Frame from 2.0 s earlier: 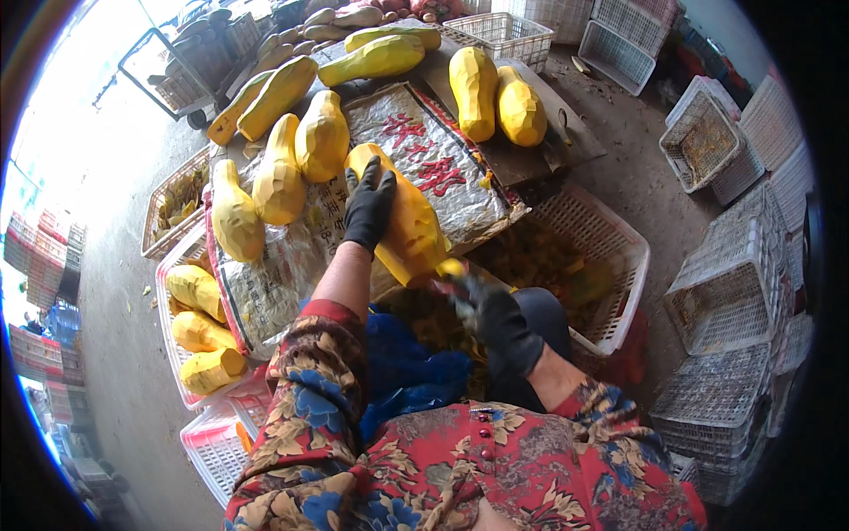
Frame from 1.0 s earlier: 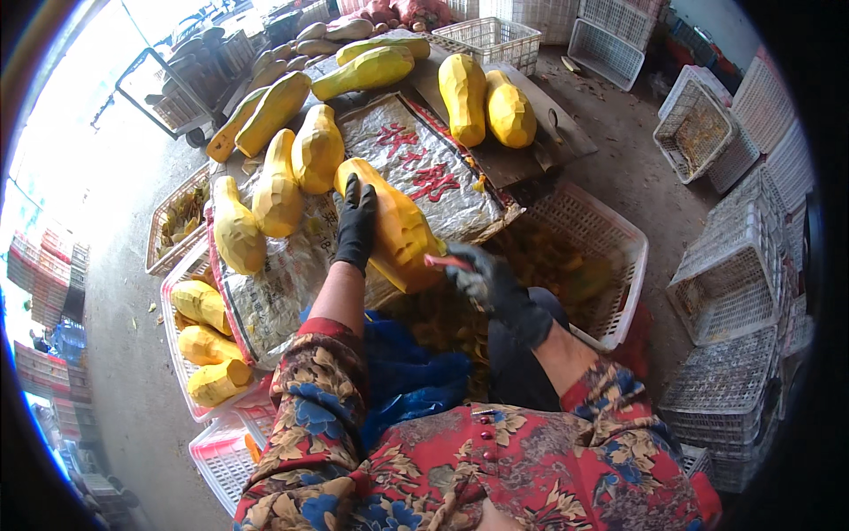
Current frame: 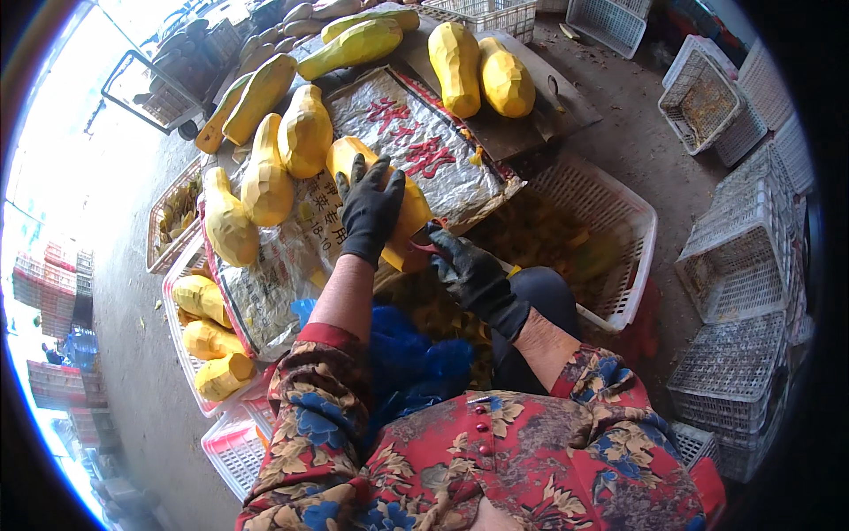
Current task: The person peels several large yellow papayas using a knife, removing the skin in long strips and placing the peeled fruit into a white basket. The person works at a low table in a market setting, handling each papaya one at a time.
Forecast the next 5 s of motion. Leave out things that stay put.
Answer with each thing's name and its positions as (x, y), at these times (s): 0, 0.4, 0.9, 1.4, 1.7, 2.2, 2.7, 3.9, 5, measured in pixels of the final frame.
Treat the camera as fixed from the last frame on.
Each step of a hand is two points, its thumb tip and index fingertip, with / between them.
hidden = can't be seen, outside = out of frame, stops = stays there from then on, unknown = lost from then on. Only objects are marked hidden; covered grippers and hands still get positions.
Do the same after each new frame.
large yellow papaya: (382, 206) (383, 208) (384, 211) (376, 211) (380, 211) (370, 221) (392, 207) (391, 208) (388, 214)
red-handled peeling knife: (427, 247) (450, 270) (457, 333) (407, 206) (441, 322) (418, 203) (456, 195) (448, 240) (433, 237)
right hand: (442, 265)/(436, 235) (452, 288)/(449, 262) (460, 329)/(447, 308) (420, 214)/(409, 204) (454, 313)/(442, 298) (426, 217)/(421, 199) (456, 201)/(455, 184) (458, 254)/(452, 232) (442, 247)/(433, 235)

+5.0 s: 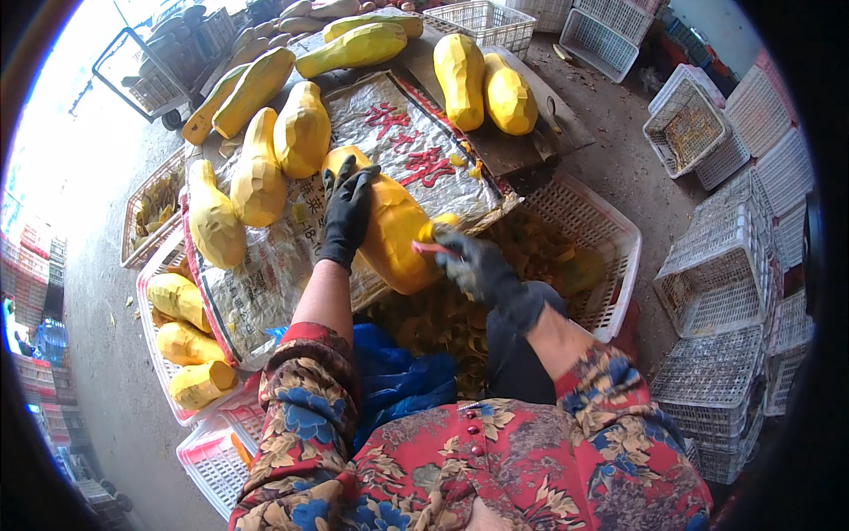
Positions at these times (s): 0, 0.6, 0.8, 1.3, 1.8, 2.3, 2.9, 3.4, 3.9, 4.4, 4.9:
large yellow papaya: (385, 222) (385, 217) (392, 219) (387, 217) (386, 218) (386, 216) (385, 214) (385, 214) (380, 220) (362, 234) (359, 240)
red-handled peeling knife: (432, 248) (433, 265) (443, 327) (444, 233) (443, 271) (444, 254) (429, 275) (439, 257) (413, 317) (415, 240) (392, 243)
left hand: (361, 182)/(372, 171) (404, 191)/(402, 181) (416, 204)/(412, 187) (393, 182)/(387, 171) (384, 184)/(385, 175) (383, 181)/(382, 173) (378, 175)/(372, 167) (375, 179)/(371, 169) (366, 190)/(364, 176) (326, 220)/(321, 204) (357, 218)/(344, 193)
right hand: (442, 259)/(432, 246) (444, 283)/(439, 252) (448, 331)/(446, 308) (449, 244)/(444, 225) (456, 276)/(443, 264) (448, 270)/(441, 257) (431, 296)/(428, 277) (446, 277)/(439, 265) (438, 292)/(429, 289) (414, 254)/(412, 234) (403, 250)/(399, 227)

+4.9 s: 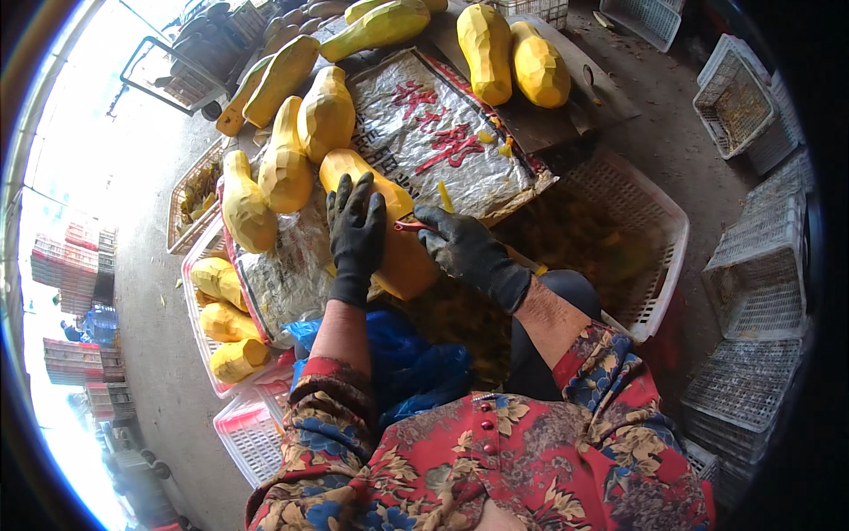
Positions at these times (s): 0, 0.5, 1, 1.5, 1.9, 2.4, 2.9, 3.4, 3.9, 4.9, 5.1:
large yellow papaya: (382, 224) (387, 223) (384, 224) (383, 224) (378, 225) (399, 204) (404, 206) (410, 199) (409, 200) (396, 210) (396, 211)
red-handled peeling knife: (413, 227) (457, 288) (445, 299) (441, 313) (444, 281) (460, 228) (469, 232) (487, 238) (475, 238) (466, 252) (456, 296)
left hand: (378, 202)/(365, 177) (373, 196)/(370, 176) (367, 199)/(367, 180) (361, 208)/(361, 184) (360, 206)/(334, 194) (375, 198)/(349, 200) (416, 183)/(413, 166) (432, 168)/(426, 157) (428, 164)/(422, 155) (408, 192)/(382, 167) (407, 193)/(388, 166)
right hand: (423, 235)/(419, 211) (469, 302)/(454, 273) (450, 309)/(439, 291) (453, 314)/(441, 290) (438, 274)/(433, 262) (457, 222)/(450, 221) (480, 230)/(469, 227) (501, 239)/(491, 255) (474, 253)/(463, 235) (468, 253)/(460, 250) (457, 283)/(447, 281)

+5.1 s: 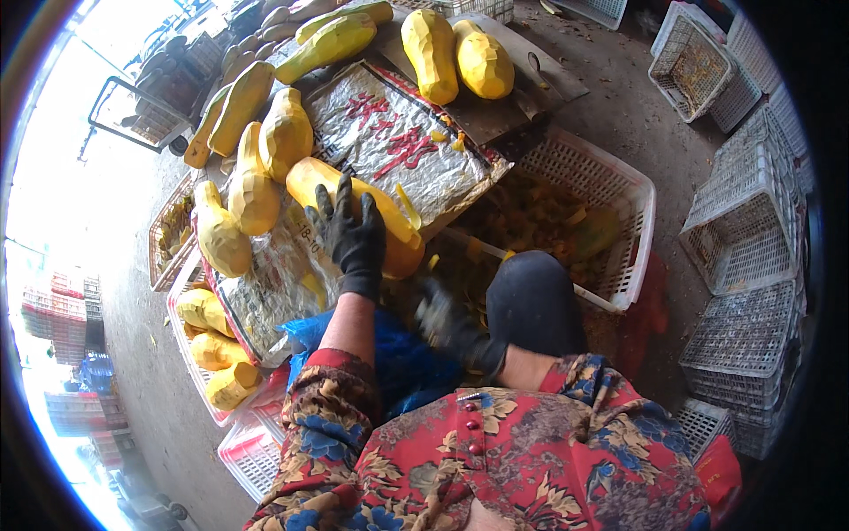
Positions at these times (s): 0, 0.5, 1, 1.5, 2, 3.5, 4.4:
red-handled peeling knife: (428, 292) (417, 258) (423, 220) (440, 316) (353, 182) (353, 173) (384, 198)
left hand: (367, 200)/(346, 177) (363, 202)/(345, 180) (338, 220)/(326, 199) (336, 219)/(324, 200) (335, 228)/(315, 212) (342, 242)/(315, 230) (376, 252)/(327, 240)
right hand: (428, 279)/(418, 278) (419, 287)/(413, 263) (437, 223)/(423, 210) (442, 305)/(430, 290) (355, 183)/(368, 186) (359, 172)/(363, 172) (395, 193)/(383, 196)

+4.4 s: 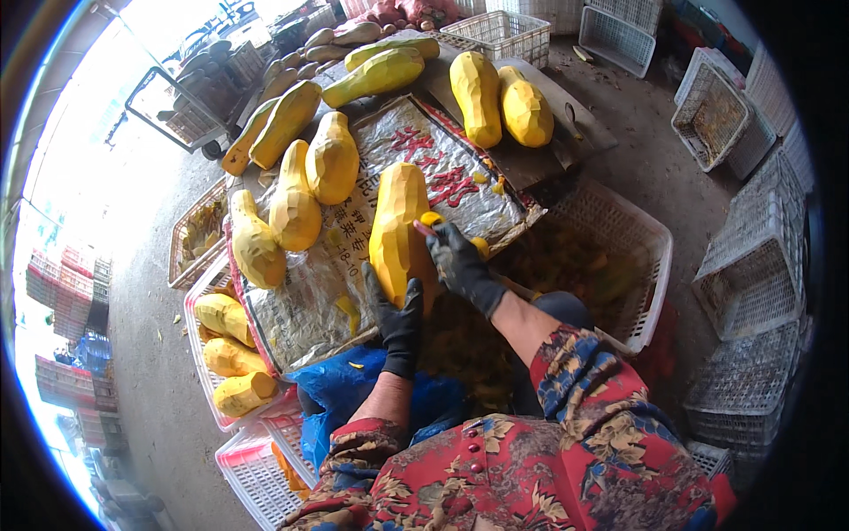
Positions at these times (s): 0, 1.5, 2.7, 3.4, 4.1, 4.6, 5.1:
red-handled peeling knife: (426, 231) (449, 213) (401, 216) (393, 212) (398, 216) (462, 347) (406, 212)
left hand: (413, 282)/(366, 265) (382, 281)/(409, 265) (394, 294)/(405, 273) (366, 294)/(395, 268) (391, 284)/(418, 267) (395, 277)/(426, 259) (398, 280)/(435, 261)
right hand: (437, 228)/(426, 230) (456, 226)/(453, 222) (404, 216)/(404, 219) (396, 217)/(399, 214) (397, 221)/(401, 210) (472, 334)/(460, 319) (408, 220)/(411, 205)

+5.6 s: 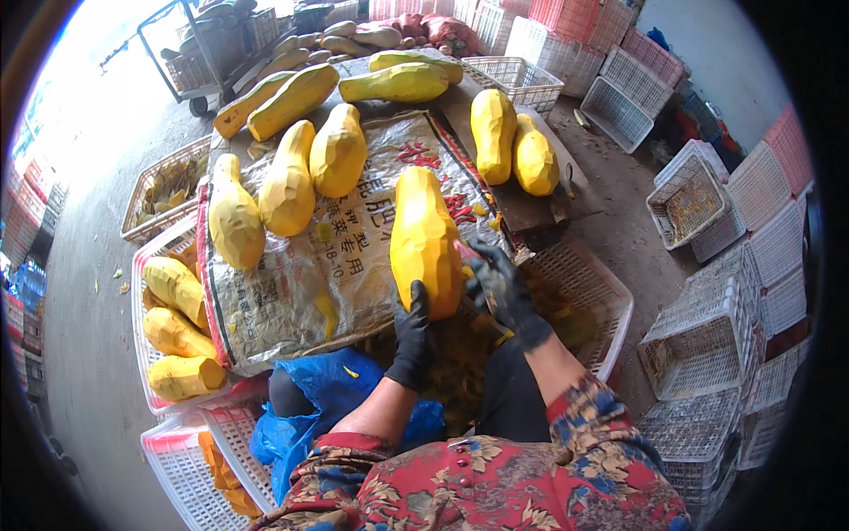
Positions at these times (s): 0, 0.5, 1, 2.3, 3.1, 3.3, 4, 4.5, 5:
large yellow papaya: (424, 244) (436, 241) (438, 240) (436, 239) (452, 237) (451, 237) (458, 237) stops
red-handled peeling knife: (467, 252) (457, 190) (434, 182) (481, 251) (447, 195) (456, 217) (457, 172) (455, 181) (479, 237)
left hand: (413, 286)/(424, 274) (422, 287)/(437, 277) (430, 286)/(434, 276) (413, 281)/(448, 272) (445, 279)/(452, 272) (442, 279)/(455, 272) (439, 277)/(471, 270) (443, 277)/(473, 272) (445, 278)/(478, 274)
right hand: (479, 265)/(473, 247) (457, 195)/(459, 188) (428, 181)/(439, 182) (495, 261)/(487, 253) (443, 196)/(454, 195) (455, 220)/(459, 213) (463, 178)/(458, 175) (454, 180)/(460, 186) (486, 243)/(480, 232)

